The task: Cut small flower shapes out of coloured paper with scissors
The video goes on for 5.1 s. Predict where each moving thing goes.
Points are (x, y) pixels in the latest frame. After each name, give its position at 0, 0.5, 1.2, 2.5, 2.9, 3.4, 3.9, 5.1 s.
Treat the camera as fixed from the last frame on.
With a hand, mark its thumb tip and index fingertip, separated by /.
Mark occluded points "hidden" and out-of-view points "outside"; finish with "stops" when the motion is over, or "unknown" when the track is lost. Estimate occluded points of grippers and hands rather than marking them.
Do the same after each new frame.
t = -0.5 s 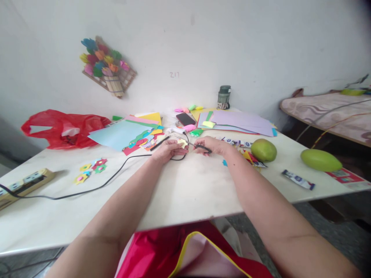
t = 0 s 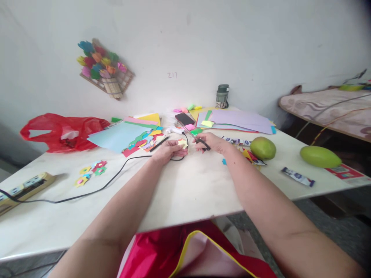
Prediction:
black-handled scissors: (198, 141) (194, 138) hidden (197, 146) stops
right hand: (193, 148)/(194, 144) (188, 146)/(188, 138) unknown

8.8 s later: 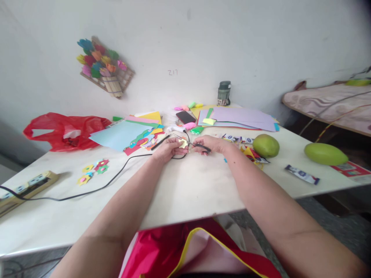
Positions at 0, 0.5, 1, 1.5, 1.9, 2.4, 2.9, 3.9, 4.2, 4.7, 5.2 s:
left hand: (185, 143)/(181, 144) (184, 143)/(182, 144) (184, 144)/(183, 145) (184, 143)/(184, 145) (185, 143)/(184, 145) (185, 144)/(184, 144) (185, 143)/(182, 143) (186, 144)/(185, 136) (188, 147)/(187, 137) (186, 146)/(185, 143) (188, 148)/(186, 147)
right hand: (191, 153)/(196, 151) (193, 151)/(195, 151) (193, 153)/(195, 152) (189, 153)/(194, 152) (188, 149)/(194, 151) (191, 147)/(195, 146) (202, 148)/(205, 144) (198, 141)/(195, 140) (191, 140)/(192, 143) stops

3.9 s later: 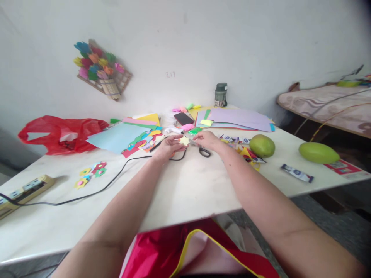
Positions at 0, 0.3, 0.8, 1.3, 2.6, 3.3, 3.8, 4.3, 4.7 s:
pale yellow paper flower: (184, 141) (186, 143) (186, 143) (185, 142) (186, 142) (184, 143) (186, 148) stops
left hand: (185, 145)/(183, 137) (187, 148)/(185, 138) (184, 148)/(184, 144) (186, 150)/(185, 148) (183, 147)/(182, 134) (183, 143)/(181, 144) stops
right hand: (196, 142)/(193, 141) (189, 142)/(190, 144) (188, 142)/(192, 143) (188, 141)/(191, 143) (188, 142)/(190, 143) (188, 139)/(188, 142) (185, 144)/(187, 144) (188, 144)/(187, 145) (193, 138)/(193, 142)

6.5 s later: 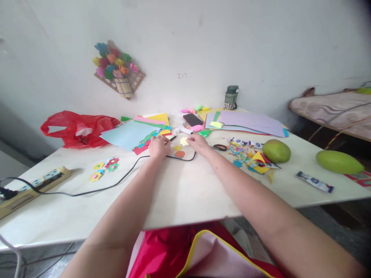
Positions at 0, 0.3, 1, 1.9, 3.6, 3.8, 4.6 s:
pale yellow paper flower: (184, 141) (185, 145) (186, 145) (192, 136) (192, 136) (191, 138) (186, 145)
orange paper circle: (180, 154) (180, 154) (180, 154) (180, 154) (180, 150) (176, 145) (169, 139)
blue paper circle: hidden hidden hidden hidden (181, 154) (178, 150) (172, 143)
left hand: (169, 143)/(170, 143) (175, 147)/(173, 147) (177, 147)/(175, 148) (174, 145)/(175, 141) (182, 149)/(178, 149) (178, 144)/(174, 144) (169, 138)/(166, 140)
right hand: (187, 141)/(186, 143) (188, 143)/(187, 146) (188, 143)/(188, 144) (196, 136)/(194, 137) (195, 136)/(193, 137) unknown

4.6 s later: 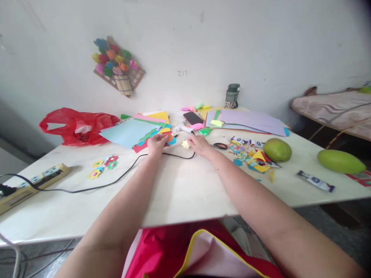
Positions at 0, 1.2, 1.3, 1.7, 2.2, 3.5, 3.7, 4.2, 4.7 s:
pale yellow paper flower: (185, 144) (193, 133) (191, 133) (185, 140) (183, 143) stops
orange paper circle: (169, 137) (180, 146) (181, 143) (180, 143) (181, 144) hidden hidden hidden hidden
blue paper circle: (172, 141) (181, 150) (181, 150) (181, 150) (181, 150) hidden hidden hidden hidden
left hand: (169, 136)/(166, 138) (181, 144)/(178, 145) (180, 141)/(178, 143) (181, 140)/(178, 142) (180, 140)/(179, 144) (179, 138)/(178, 145) (181, 141)/(179, 145) (183, 144)/(179, 148) (183, 144)/(178, 148)
right hand: (188, 140)/(187, 142) (196, 132)/(196, 134) (194, 133)/(195, 135) (186, 139)/(188, 140) (184, 142)/(186, 142) (184, 143)/(186, 144) (184, 143)/(186, 144) (184, 139)/(186, 144) (183, 144)/(185, 145)

